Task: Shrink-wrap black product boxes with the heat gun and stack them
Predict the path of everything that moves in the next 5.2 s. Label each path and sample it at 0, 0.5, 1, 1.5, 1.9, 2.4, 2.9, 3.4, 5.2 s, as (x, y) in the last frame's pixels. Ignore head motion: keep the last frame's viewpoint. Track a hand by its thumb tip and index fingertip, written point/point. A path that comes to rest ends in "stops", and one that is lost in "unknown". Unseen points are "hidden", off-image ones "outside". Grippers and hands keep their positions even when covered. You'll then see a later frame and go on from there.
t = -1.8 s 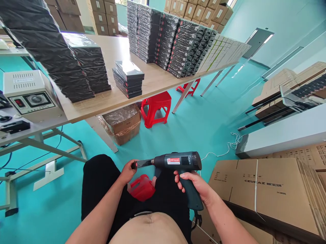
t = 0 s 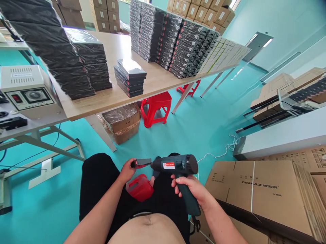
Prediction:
dark heat gun: (176, 167) (163, 166) (174, 163) (172, 156) (166, 180) (164, 182) (156, 155) (165, 168) (158, 175)
black product box: (141, 163) (132, 164) (139, 163) (136, 166) (131, 166) (128, 164) (129, 169) (130, 164) (127, 168)
left hand: (134, 168)/(139, 162) (133, 168)/(138, 161) (133, 167)/(137, 160) (130, 167)/(130, 164) (126, 163)/(129, 161) (125, 160)/(130, 158) (124, 156)/(135, 157) (126, 156)/(133, 155) (122, 156)/(131, 155)
right hand: (176, 180)/(171, 178) (167, 179)/(162, 176) (171, 174)/(167, 172) (172, 168)/(166, 166) (172, 198)/(165, 193) (174, 199)/(166, 195) (160, 171)/(155, 169) (170, 181)/(165, 179) (167, 189)/(161, 186)

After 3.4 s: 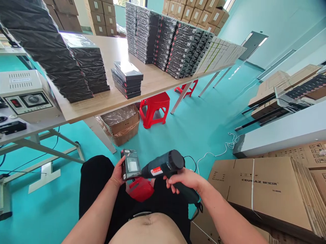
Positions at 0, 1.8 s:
dark heat gun: (165, 167) (158, 174)
right hand: (169, 180)/(165, 178) (167, 188)/(161, 185)

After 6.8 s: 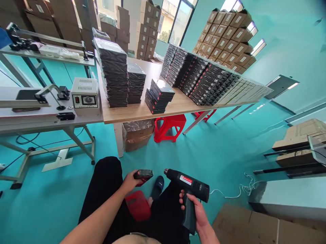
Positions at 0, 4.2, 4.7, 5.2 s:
dark heat gun: (190, 186) (167, 183) (164, 176) (172, 181)
black product box: (144, 175) (133, 175) (136, 175) (136, 170)
left hand: (146, 180)/(145, 173) (133, 164)/(138, 169) (133, 166)/(139, 171) (130, 164)/(138, 164)
right hand: (186, 192)/(182, 190) (171, 196)/(165, 194) (165, 188)/(159, 185) (169, 198)/(164, 195)

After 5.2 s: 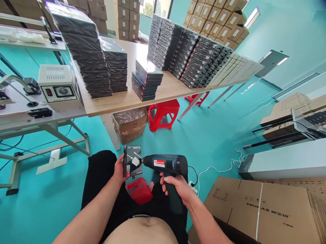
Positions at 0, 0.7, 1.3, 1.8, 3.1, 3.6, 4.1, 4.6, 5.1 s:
dark heat gun: (168, 166) (158, 181) (178, 166) (170, 162) (173, 154) (169, 165) (164, 162) (174, 154) (172, 168)
black product box: (133, 161) (134, 162) (137, 168) (136, 170) (137, 165) (134, 165) (136, 168) (136, 166) (136, 165)
left hand: (126, 156)/(134, 155) (128, 157)/(136, 157) (134, 159)/(142, 163) (135, 160)/(142, 164) (133, 158)/(139, 163) (131, 157)/(138, 160) stops
right hand: (166, 183)/(161, 180) (164, 197)/(159, 195) (180, 174)/(173, 171) (171, 175)/(164, 173) (169, 163)/(166, 162) (170, 179)/(165, 176) (162, 179)/(157, 176) (174, 164)/(170, 162) (173, 183)/(168, 180)

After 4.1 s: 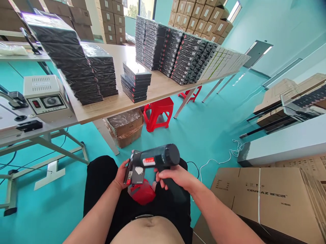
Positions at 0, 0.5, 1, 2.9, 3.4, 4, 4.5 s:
dark heat gun: (160, 159) (170, 151) (169, 164) (170, 163) (169, 165) (174, 170) (169, 174)
black product box: (135, 169) (135, 167) (135, 166) hidden (131, 162) stops
right hand: (160, 176)/(155, 174) (170, 161)/(167, 159) (171, 179)/(166, 177) (167, 175)/(163, 173) (169, 177)/(163, 175) (176, 182)/(170, 180) (170, 189)/(163, 185)

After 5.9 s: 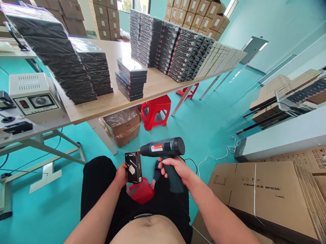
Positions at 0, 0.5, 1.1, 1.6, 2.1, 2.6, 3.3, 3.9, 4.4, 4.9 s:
dark heat gun: (165, 150) (169, 175) (172, 175) (174, 162) (168, 156) (161, 155) (167, 148) (165, 157) (165, 170) (165, 165)
black product box: (133, 167) (130, 164) (126, 164) (133, 165) (134, 167) (134, 166) (133, 164) (133, 164) (129, 161) (130, 163)
left hand: (129, 166)/(129, 164) (125, 165)/(127, 164) (123, 158)/(132, 157) (129, 160)/(139, 159) (130, 160)/(140, 162) unknown
right hand: (164, 162)/(160, 161) (173, 192)/(167, 189) (177, 189)/(169, 186) (176, 169)/(170, 167) (168, 165)/(163, 164) (158, 170)/(154, 167) (163, 159)/(160, 157) (167, 171)/(163, 170) (170, 181)/(164, 179) (162, 179)/(157, 177)

